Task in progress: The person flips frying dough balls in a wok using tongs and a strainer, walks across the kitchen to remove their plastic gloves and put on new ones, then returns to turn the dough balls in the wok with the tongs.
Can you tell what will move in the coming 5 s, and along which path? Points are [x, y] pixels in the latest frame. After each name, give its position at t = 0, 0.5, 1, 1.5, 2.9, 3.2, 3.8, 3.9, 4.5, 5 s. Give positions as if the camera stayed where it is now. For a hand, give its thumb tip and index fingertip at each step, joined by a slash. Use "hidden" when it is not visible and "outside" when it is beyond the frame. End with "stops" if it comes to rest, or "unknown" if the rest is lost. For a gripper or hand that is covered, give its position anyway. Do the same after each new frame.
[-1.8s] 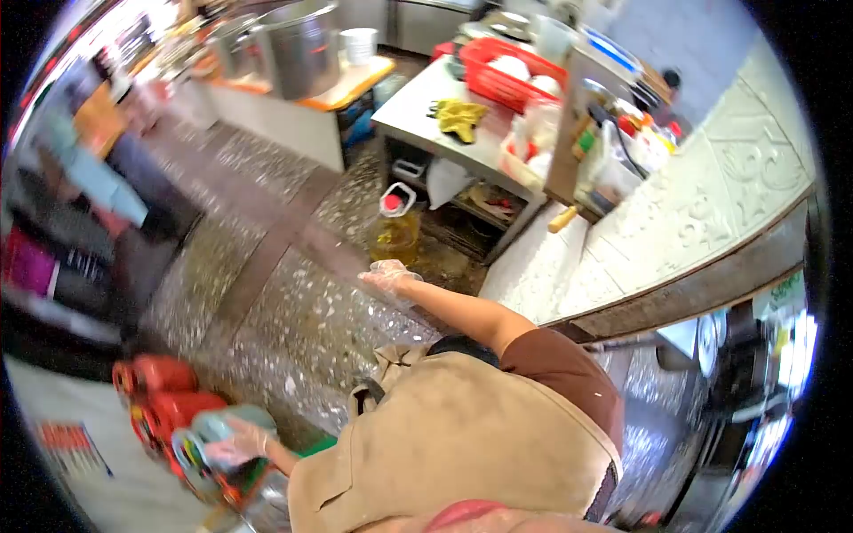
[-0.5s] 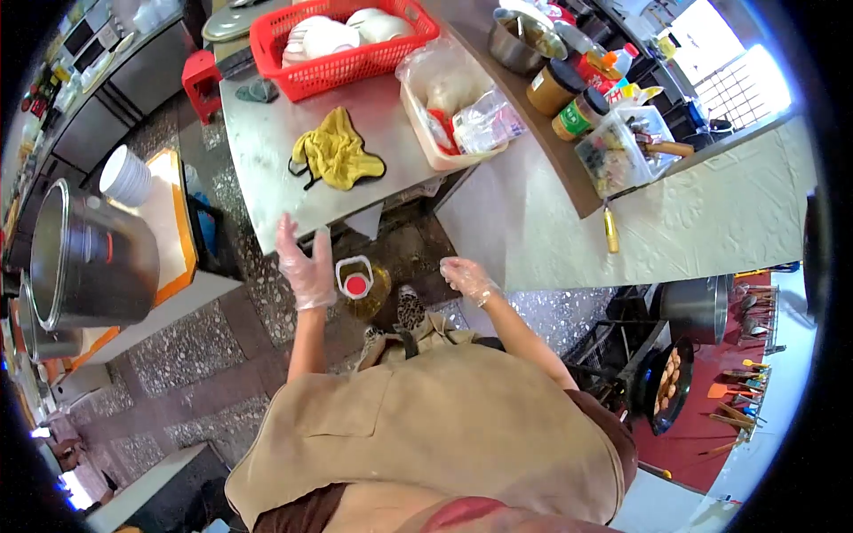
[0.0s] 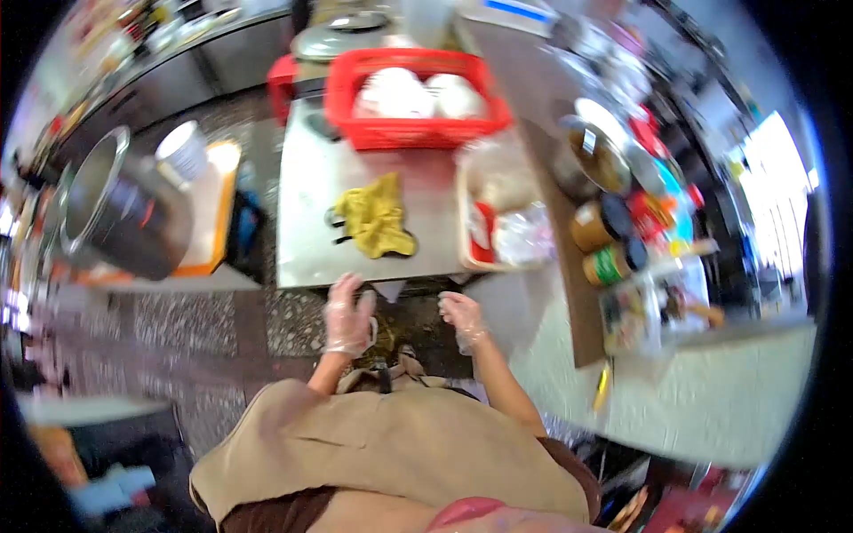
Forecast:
crumpled white tissue: [399, 43] [399, 43] [399, 43] [399, 43] [300, 284] [248, 378] [306, 420] [325, 427] [464, 515] [606, 496]
left hand: [367, 297]/[357, 280] [321, 256]/[317, 237] [307, 201]/[308, 186] [366, 56]/[367, 51] [273, 295]/[299, 306] [249, 396]/[261, 404] [291, 408]/[311, 413] [316, 420]/[339, 423] [466, 518]/[477, 520] [607, 497]/[608, 505]
right hand: [442, 301]/[440, 296] [383, 266]/[384, 263] [333, 244]/[340, 239] [381, 248]/[380, 248] [275, 295]/[298, 298] [263, 407]/[273, 399] [318, 432]/[317, 421] [336, 447]/[334, 435] [448, 519]/[461, 518] [596, 510]/[608, 507]

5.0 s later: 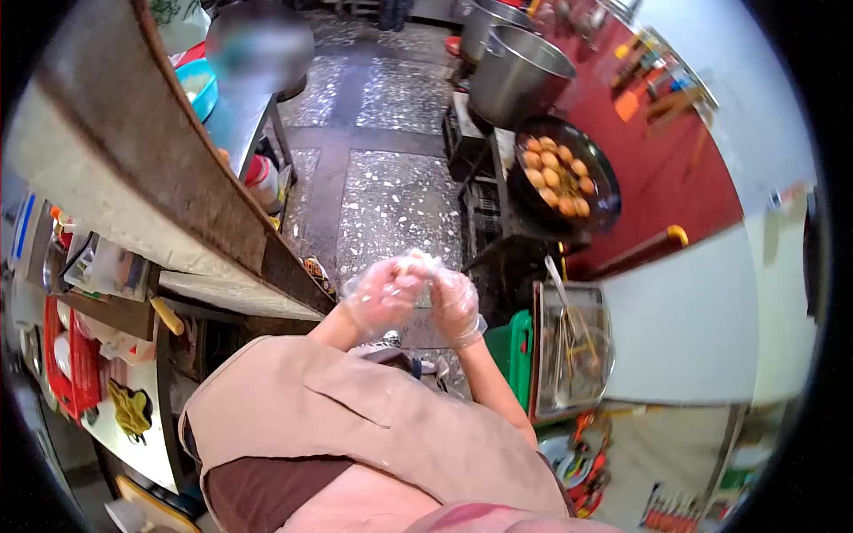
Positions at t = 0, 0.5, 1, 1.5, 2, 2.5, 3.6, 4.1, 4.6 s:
crumpled white tissue: [417, 263] [437, 94] [352, 47] [332, 6] outside [273, 16] hidden hidden hidden
left hand: [412, 267]/[418, 274] [433, 97]/[439, 94] [352, 42]/[342, 27] [331, 6]/[327, 9] outside [270, 11]/[273, 13] [386, 5]/[389, 9] outside outside
right hand: [435, 284]/[430, 270] [434, 118]/[436, 101] [362, 48]/[357, 55] [333, 5]/[333, 11] outside outside outside outside outside

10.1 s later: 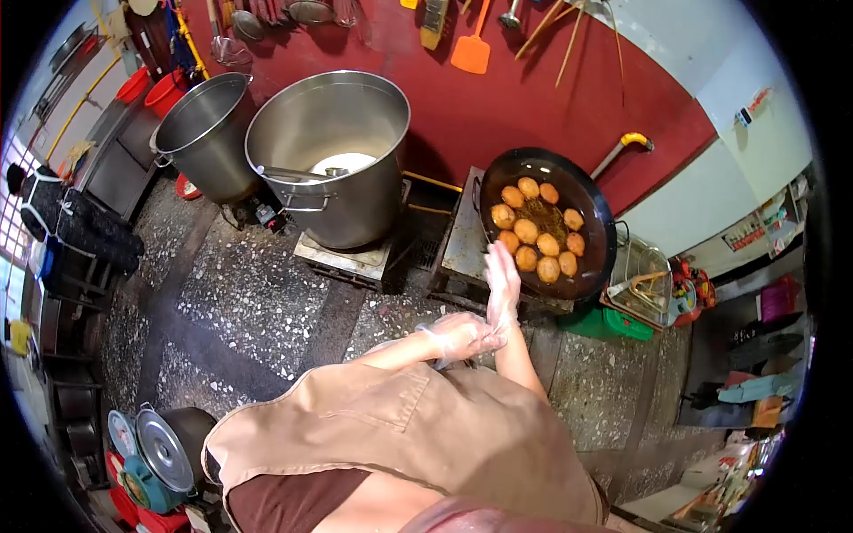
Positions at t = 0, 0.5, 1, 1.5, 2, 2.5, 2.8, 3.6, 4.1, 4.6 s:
wooden tongs: [645, 281] [645, 281] [645, 281] [645, 281] [645, 281] [645, 281] [645, 281] [647, 277] [649, 253] [511, 296]
left hand: [503, 343]/[479, 346] [483, 346]/[471, 354] [553, 288]/[529, 286] [710, 363]/[708, 339] [688, 372]/[683, 353] [697, 352]/[691, 337] [606, 313]/[593, 303] [493, 358]/[478, 355] [563, 312]/[551, 301] [496, 302]/[487, 286]
right hand: [498, 255]/[498, 243] [474, 273]/[472, 268] [562, 254]/[551, 251] [601, 272]/[592, 271] [603, 278]/[594, 278] [599, 285]/[589, 285] [609, 292]/[601, 293] [622, 275]/[624, 283] [628, 287]/[620, 288] [529, 340]/[528, 335]

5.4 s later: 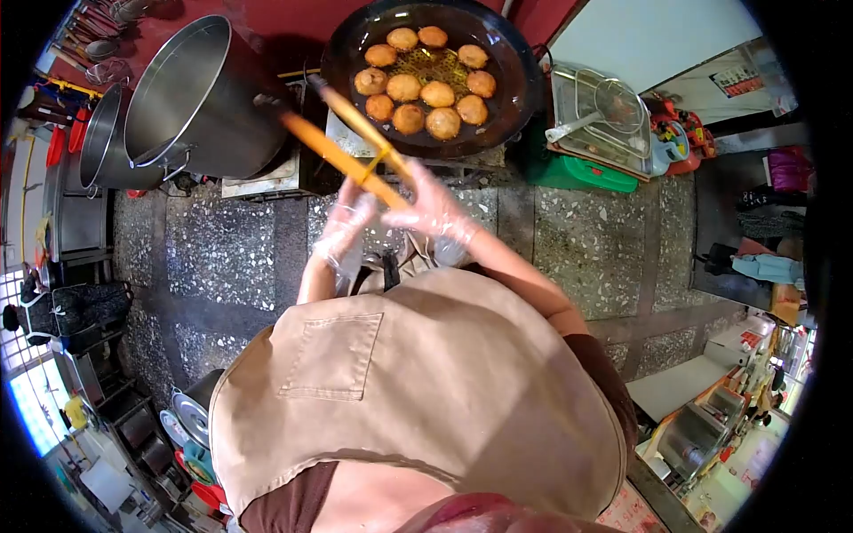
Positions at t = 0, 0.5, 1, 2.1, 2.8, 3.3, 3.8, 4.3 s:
wooden tongs: [349, 144] [517, 125] [477, 128] [466, 106] [492, 126] [485, 122] [490, 130] [473, 135]
golden dough ball: [437, 95] [437, 95] [437, 95] [430, 89] [410, 96] stops
left hand: [368, 200]/[358, 177] [321, 314]/[320, 316] [321, 214]/[318, 209] [333, 217]/[329, 202] [340, 218]/[337, 202] [346, 215]/[342, 199] stops
right hand: [386, 218]/[401, 162] [520, 178]/[557, 156] [495, 165]/[518, 140] [479, 127]/[491, 137] [496, 120]/[503, 146] [501, 143]/[520, 150] [509, 155]/[527, 154] [489, 159]/[512, 156]

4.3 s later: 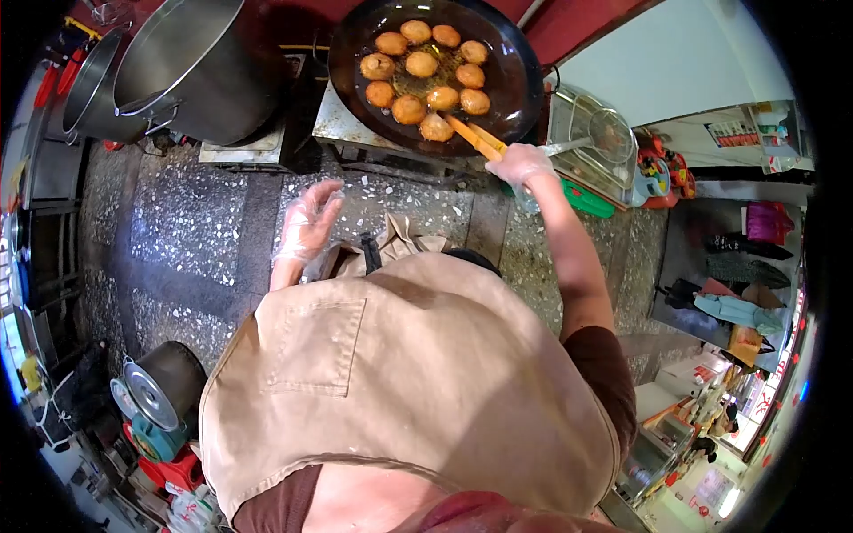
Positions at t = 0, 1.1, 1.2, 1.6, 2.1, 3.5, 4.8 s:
wooden tongs: [477, 139] [462, 86] [462, 87] [463, 84] [461, 78] [480, 149] [452, 59]
right hand: [486, 165]/[508, 166] [473, 115]/[490, 114] [473, 115]/[490, 114] [475, 116]/[497, 108] [477, 120]/[511, 96] [492, 197]/[531, 169] [459, 81]/[478, 81]

